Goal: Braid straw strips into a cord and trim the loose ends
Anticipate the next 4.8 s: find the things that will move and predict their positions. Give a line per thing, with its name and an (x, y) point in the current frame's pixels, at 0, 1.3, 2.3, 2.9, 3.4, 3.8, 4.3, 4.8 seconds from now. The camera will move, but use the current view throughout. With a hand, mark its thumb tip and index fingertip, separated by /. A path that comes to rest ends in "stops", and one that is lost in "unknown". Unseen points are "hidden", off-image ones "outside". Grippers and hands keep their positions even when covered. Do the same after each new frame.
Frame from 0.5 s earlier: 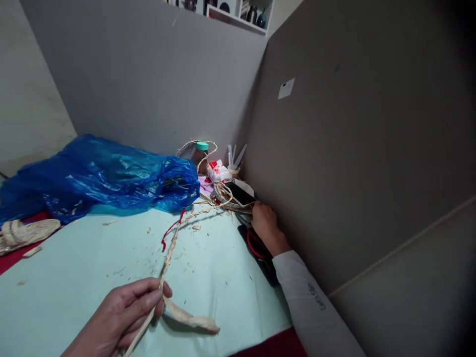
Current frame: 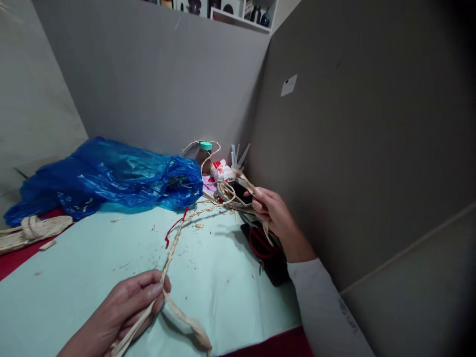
braided straw cord: hidden (158, 252) (152, 258) (156, 264) (154, 261) (153, 264) (160, 257) (156, 260)
long straw strip: (257, 198) outside outside outside outside outside outside outside
right hand: (253, 190)/(247, 198) outside outside outside outside (159, 355)/(162, 336) (175, 301)/(181, 304) (182, 294)/(187, 303)

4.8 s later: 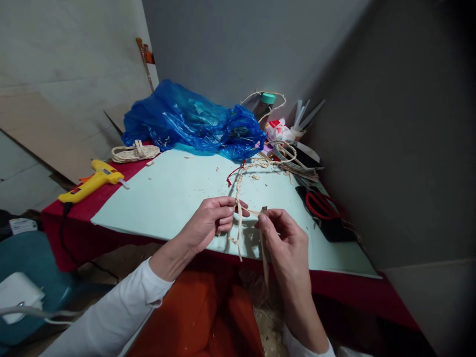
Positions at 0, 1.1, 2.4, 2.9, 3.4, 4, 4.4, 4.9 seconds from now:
long straw strip: (265, 260) (260, 261) (260, 270) (266, 274) (286, 281) (279, 284) (283, 288) (259, 266)
right hand: (261, 215)/(261, 223) (241, 201)/(244, 219) (243, 210)/(240, 223) (254, 210)/(243, 222) (251, 216)/(247, 209) (246, 216)/(245, 223) (246, 214)/(243, 210) (250, 208)/(248, 209)

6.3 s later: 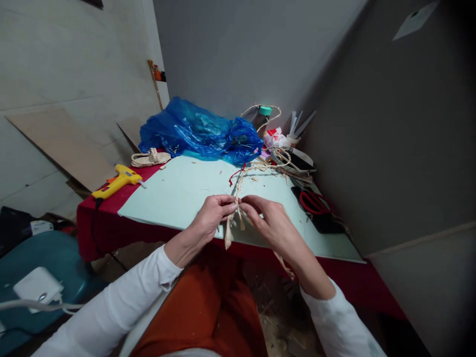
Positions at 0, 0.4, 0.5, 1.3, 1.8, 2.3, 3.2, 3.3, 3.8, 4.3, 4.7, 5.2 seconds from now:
long straw strip: (281, 261) (242, 261) (239, 260) (235, 255) (250, 263) (278, 260) (239, 257) (234, 256) (213, 254) (219, 241) hidden hidden
left hand: (242, 208)/(242, 204) (234, 209)/(234, 199) (232, 209)/(234, 199) (236, 211)/(240, 211) (245, 209)/(241, 209) (243, 210)/(239, 211) (242, 210)/(239, 212) (242, 208)/(239, 211) (243, 212)/(241, 211) (229, 212)/(234, 206) (237, 236)/(244, 241) (253, 210)/(245, 214)
right hand: (243, 205)/(239, 206) (234, 208)/(228, 207) (232, 206)/(230, 214) (235, 203)/(230, 206) (240, 207)/(235, 201) (243, 214)/(237, 208) (242, 222)/(237, 222) (241, 222)/(234, 221) (240, 210)/(240, 213) (235, 210)/(241, 228) (239, 208)/(230, 212) (247, 208)/(240, 217)

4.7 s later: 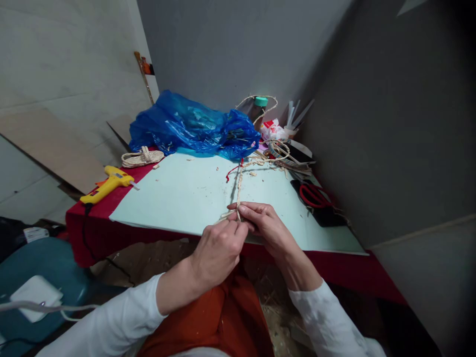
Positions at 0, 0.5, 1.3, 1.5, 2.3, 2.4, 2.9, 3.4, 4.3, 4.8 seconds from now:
braided straw cord: (239, 185) (245, 184) (243, 190) (246, 187) (246, 181) (245, 183) (244, 182) (243, 181) (243, 184) (252, 181)
long straw strip: hidden hidden (214, 251) (215, 250) (224, 238) (224, 241) (223, 243) (221, 239) hidden hidden
red string: (233, 170) (233, 170) (233, 170) (233, 170) (233, 170) (233, 170) (233, 170) (233, 170) (239, 173) (243, 170)
left hand: (236, 235)/(244, 239) (252, 207)/(244, 212) (250, 214)/(240, 219) (252, 212)/(239, 219) (250, 203)/(242, 215) (249, 205)/(242, 217) (245, 208)/(241, 218) (244, 209)/(240, 219) unknown
right hand: (237, 206)/(228, 210) (245, 206)/(239, 215) (248, 219)/(246, 225) (249, 215)/(251, 231) (259, 210)/(265, 230) (259, 211)/(267, 233) (263, 177)/(259, 182) (243, 160)/(244, 162) (252, 169)/(246, 166) (254, 164)/(251, 163)

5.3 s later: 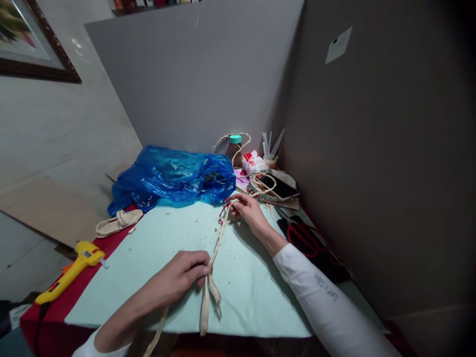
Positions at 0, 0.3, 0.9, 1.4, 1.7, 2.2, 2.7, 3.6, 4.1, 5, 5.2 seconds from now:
long straw strip: (161, 325) (161, 305) (198, 307) (201, 314) (199, 316) (196, 318) hidden hidden hidden hidden hidden
left hand: (212, 268)/(201, 285) (215, 261)/(210, 271) (228, 214)/(231, 220) (228, 208)/(228, 208) (227, 208)/(225, 208) (230, 215)/(229, 211) (227, 213)/(226, 212) (230, 214)/(225, 214) stops
right hand: (233, 204)/(231, 200) (233, 203)/(232, 199) (230, 203)/(230, 204) (229, 206)/(228, 204) (229, 208)/(229, 205) (228, 209)/(228, 211) (229, 214)/(229, 216) (232, 200)/(228, 206) (234, 207)/(235, 214) (230, 207)/(235, 217) (226, 212)/(236, 220)

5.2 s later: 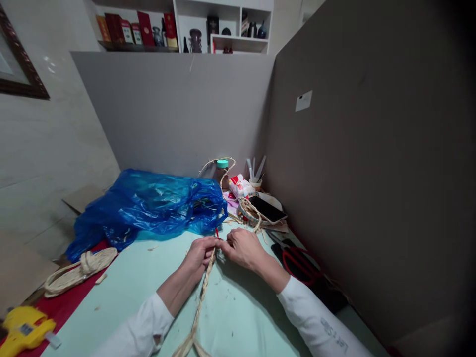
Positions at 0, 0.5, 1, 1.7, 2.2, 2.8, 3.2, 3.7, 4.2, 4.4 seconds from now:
left hand: (222, 241)/(217, 245) (222, 239)/(218, 242) (219, 237)/(217, 240) (216, 232)/(222, 233) (216, 231)/(221, 233) (218, 233)/(224, 234) (221, 235)/(226, 235) (221, 235)/(224, 241) (220, 236)/(220, 241) (217, 234)/(221, 237)
right hand: (220, 241)/(230, 249) (234, 236)/(226, 229) (230, 239)/(220, 221) (230, 237)/(221, 237) (229, 243)/(226, 244) (234, 261)/(228, 265) (241, 240)/(236, 243) (218, 223)/(221, 223) (218, 239)/(220, 241) (220, 238)/(221, 239)

